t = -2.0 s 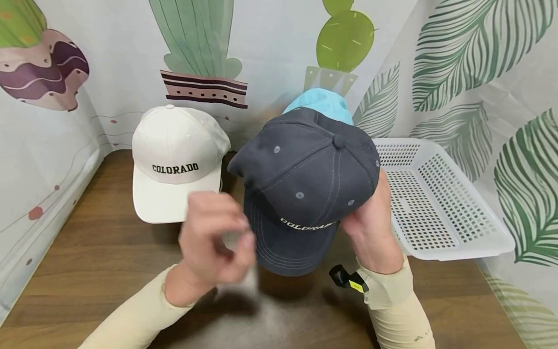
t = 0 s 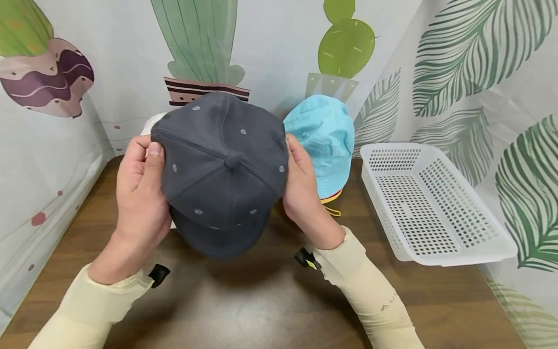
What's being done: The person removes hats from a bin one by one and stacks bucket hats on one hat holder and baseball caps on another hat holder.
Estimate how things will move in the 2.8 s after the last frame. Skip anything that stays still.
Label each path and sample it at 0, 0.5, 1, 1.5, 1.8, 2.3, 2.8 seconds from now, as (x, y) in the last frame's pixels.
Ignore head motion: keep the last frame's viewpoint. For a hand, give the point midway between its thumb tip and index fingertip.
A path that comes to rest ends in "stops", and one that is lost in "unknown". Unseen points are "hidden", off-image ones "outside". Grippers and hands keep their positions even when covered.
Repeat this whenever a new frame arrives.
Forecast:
dark gray baseball cap: (222, 173) (191, 153) (179, 146) (177, 156) (178, 160) (178, 163) (180, 166)
left hand: (160, 144) (133, 115) (129, 108) (134, 123) (137, 130) (139, 138) (139, 141)
right hand: (268, 142) (240, 126) (227, 124) (219, 133) (218, 138) (219, 145) (218, 151)

